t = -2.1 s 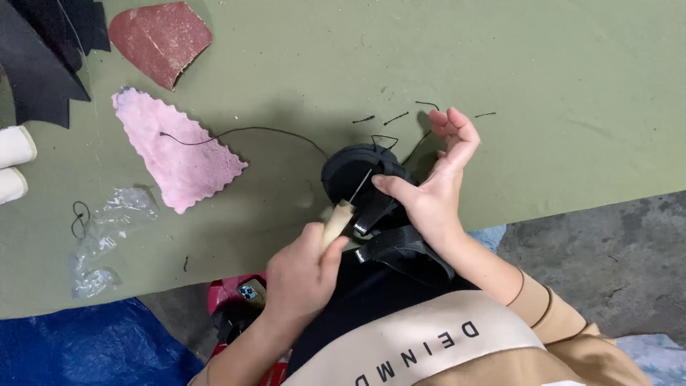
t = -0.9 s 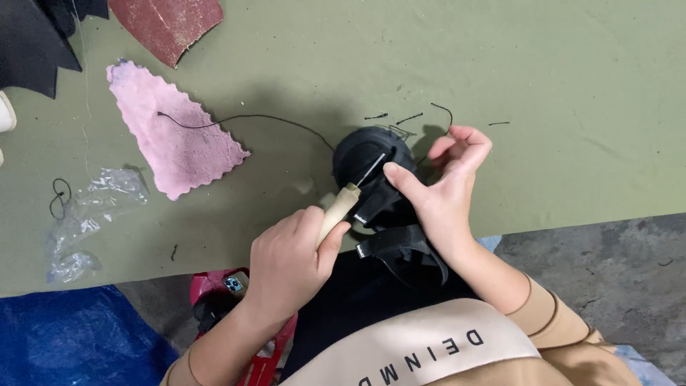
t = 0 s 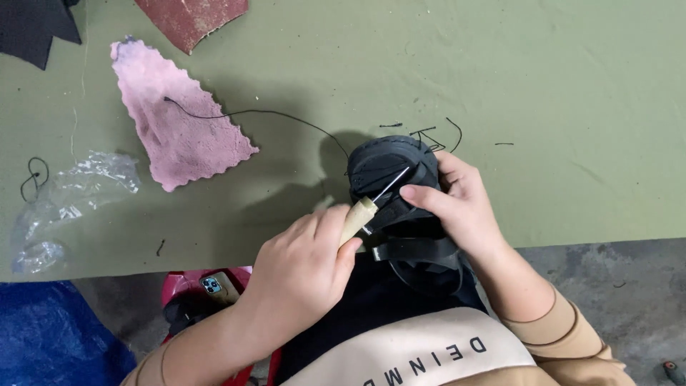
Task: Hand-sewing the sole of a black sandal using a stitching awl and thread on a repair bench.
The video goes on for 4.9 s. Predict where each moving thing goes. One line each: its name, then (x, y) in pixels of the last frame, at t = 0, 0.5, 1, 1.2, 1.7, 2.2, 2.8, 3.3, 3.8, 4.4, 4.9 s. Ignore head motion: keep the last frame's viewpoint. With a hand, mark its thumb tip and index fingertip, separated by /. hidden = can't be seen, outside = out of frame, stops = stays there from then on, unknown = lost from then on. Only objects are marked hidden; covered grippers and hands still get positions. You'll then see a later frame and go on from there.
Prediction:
wooden-handled stitching awl: (360, 214) (369, 225) (361, 230) (357, 234) (351, 235) (352, 238) (353, 222) stops
left hand: (353, 241)/(348, 218) (358, 228)/(367, 257) (355, 245)/(344, 261) (354, 254)/(341, 249) (348, 255)/(336, 250) (345, 250)/(329, 273) (351, 238)/(342, 246) (345, 235)/(332, 237) (345, 234)/(328, 245) (345, 233)/(330, 243) (349, 233)/(336, 243)
right hand: (405, 190)/(408, 174) (412, 193)/(416, 176) (408, 195)/(411, 175) (405, 198)/(409, 179) (403, 197)/(404, 179) (413, 184)/(422, 177) (413, 184)/(419, 169) stops

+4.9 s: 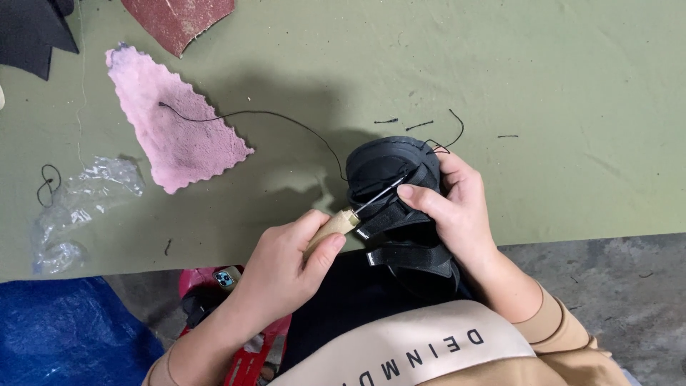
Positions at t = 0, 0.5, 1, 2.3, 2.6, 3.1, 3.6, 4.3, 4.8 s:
black sandal: (402, 219) (400, 219) (399, 220) (392, 204) (397, 206) (406, 190) (423, 195) (433, 208) (418, 208)
wooden-handled stitching awl: (342, 223) (340, 223) (338, 210) (155, 118) (349, 72) (362, 73) (400, 90) (423, 113) (381, 105)
long black thread: (450, 144) (450, 144) (450, 144) (450, 144) (471, 139) (463, 113) (516, 130) (545, 179) (530, 187)
left hand: (338, 238)/(326, 248) (333, 237)/(330, 245) (330, 217)/(322, 233) (194, 143)/(190, 117) (371, 96)/(382, 93) (386, 91)/(384, 102) (426, 109)/(410, 124) (447, 127)/(421, 143) (407, 114)/(366, 132)
right hand: (403, 190)/(406, 170) (402, 191)/(407, 163) (401, 195)/(408, 163) (394, 164)/(408, 154) (425, 167)/(419, 126) (500, 94)/(467, 98) (605, 82)/(580, 94) outside/(655, 163) outside/(657, 196)

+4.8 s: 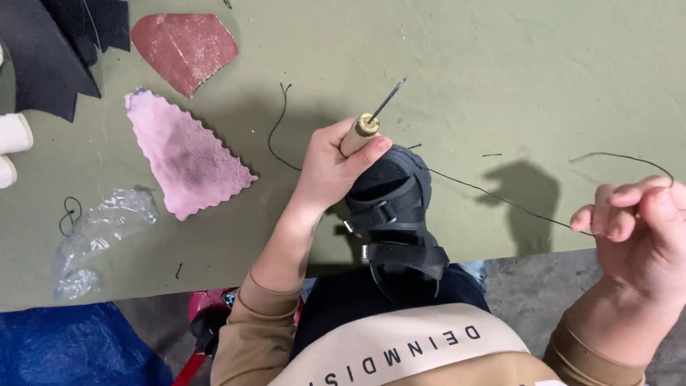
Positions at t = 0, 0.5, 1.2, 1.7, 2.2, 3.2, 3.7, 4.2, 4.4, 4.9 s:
black sandal: (397, 221) (399, 221) (403, 208) (405, 214) (402, 221) (398, 190) stops
wooden-handled stitching awl: (362, 131) (364, 133) (324, 168) (298, 200) (282, 203) (257, 156) (56, 178) (173, 169) (173, 170) (169, 172)
long black thread: (498, 198) (470, 140) (479, 136) (476, 132) (475, 135) (462, 153) (460, 121) stops
left hand: (385, 138)/(350, 155) (392, 142)/(381, 156) (341, 179)/(347, 170) (350, 226)/(347, 233) (324, 230)/(325, 237) (298, 177)/(297, 182) (107, 160)/(81, 132) (199, 151)/(185, 130) (201, 152)/(186, 131) (200, 155)/(186, 136)

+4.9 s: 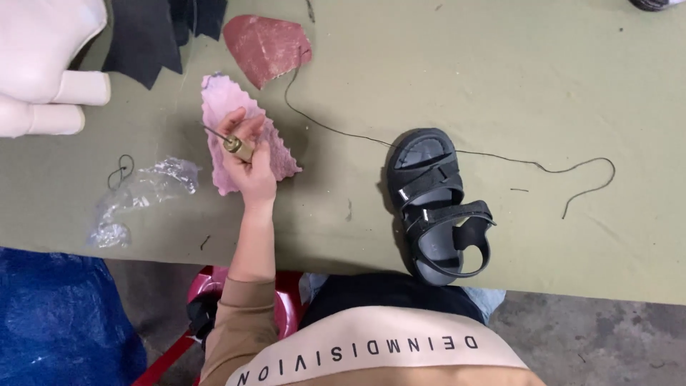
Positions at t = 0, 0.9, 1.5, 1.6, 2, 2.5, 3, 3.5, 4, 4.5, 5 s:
wooden-handled stitching awl: (238, 148) (224, 148) (227, 145) (226, 144) (227, 142) (233, 140) (233, 144) (233, 141) (395, 163) (408, 169) (406, 168)
long black thread: (502, 158) (502, 158) (502, 158) (478, 153) (490, 177) (508, 172) (494, 174) stops
left hand: (266, 140)/(261, 121) (252, 142)/(249, 125) (255, 140)/(254, 124) (256, 141)/(253, 123) (256, 139)/(255, 123) (260, 137)/(261, 122) (261, 138)/(260, 123) (269, 135)/(268, 124) (393, 175)/(383, 165) (399, 177)/(386, 178) (399, 179)/(384, 179)

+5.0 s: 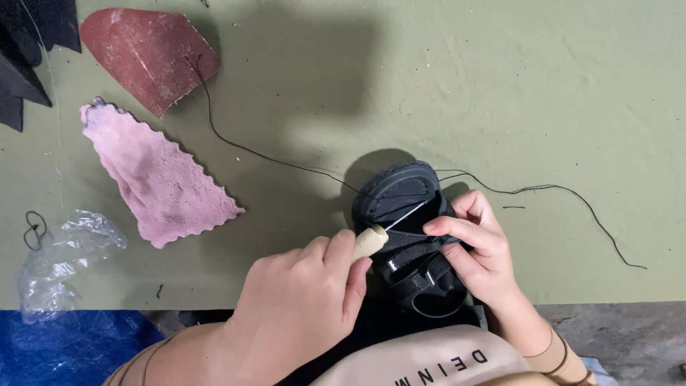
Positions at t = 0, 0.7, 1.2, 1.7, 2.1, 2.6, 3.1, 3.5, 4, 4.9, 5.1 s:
wooden-handled stitching awl: (369, 241) (366, 234) (372, 230) (370, 229) (371, 230) (372, 228) (375, 223) (374, 222) (370, 223) (372, 219) (380, 219)
left hand: (360, 261)/(340, 262) (356, 254)/(348, 219) (359, 254)/(361, 207) (362, 251)/(357, 203) (358, 256)/(357, 201) (366, 253)/(359, 198) (368, 243)/(363, 201) (371, 243)/(366, 194) (367, 242)/(360, 194) (370, 233)/(346, 241) (379, 235)/(354, 239)
right hand: (443, 234)/(430, 228) (441, 230)/(428, 223) (442, 231)/(425, 222) (440, 229)/(444, 198) (443, 229)/(459, 191) (445, 228)/(455, 201) (447, 229)/(458, 202) (447, 228)/(457, 203) (445, 229)/(456, 202) (462, 245)/(451, 203) (472, 275)/(465, 210)

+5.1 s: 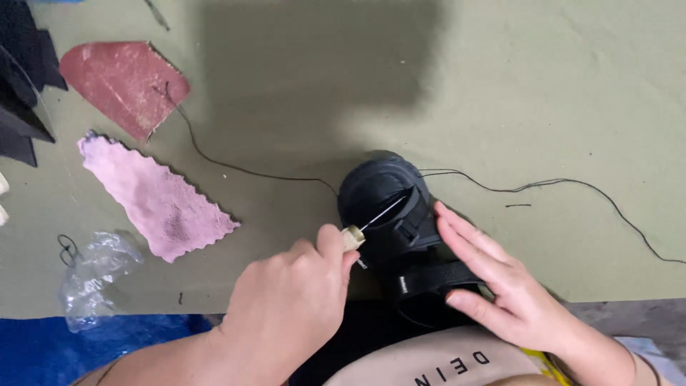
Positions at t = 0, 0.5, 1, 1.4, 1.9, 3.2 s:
black sandal: (405, 238) (439, 226) (439, 218) (437, 210) (440, 208) (425, 260)
wooden-handled stitching awl: (350, 238) (363, 232) (358, 230) (360, 226) (361, 219) (365, 234)
left hand: (350, 255)/(323, 262) (364, 250)/(336, 257) (358, 248)/(335, 251) (361, 243)/(337, 246) (361, 236)/(339, 235) (365, 244)/(345, 220)
right hand: (451, 296)/(440, 225) (477, 304)/(449, 217) (488, 285)/(450, 200) (492, 275)/(449, 197) (495, 271)/(452, 196) (445, 273)/(439, 224)

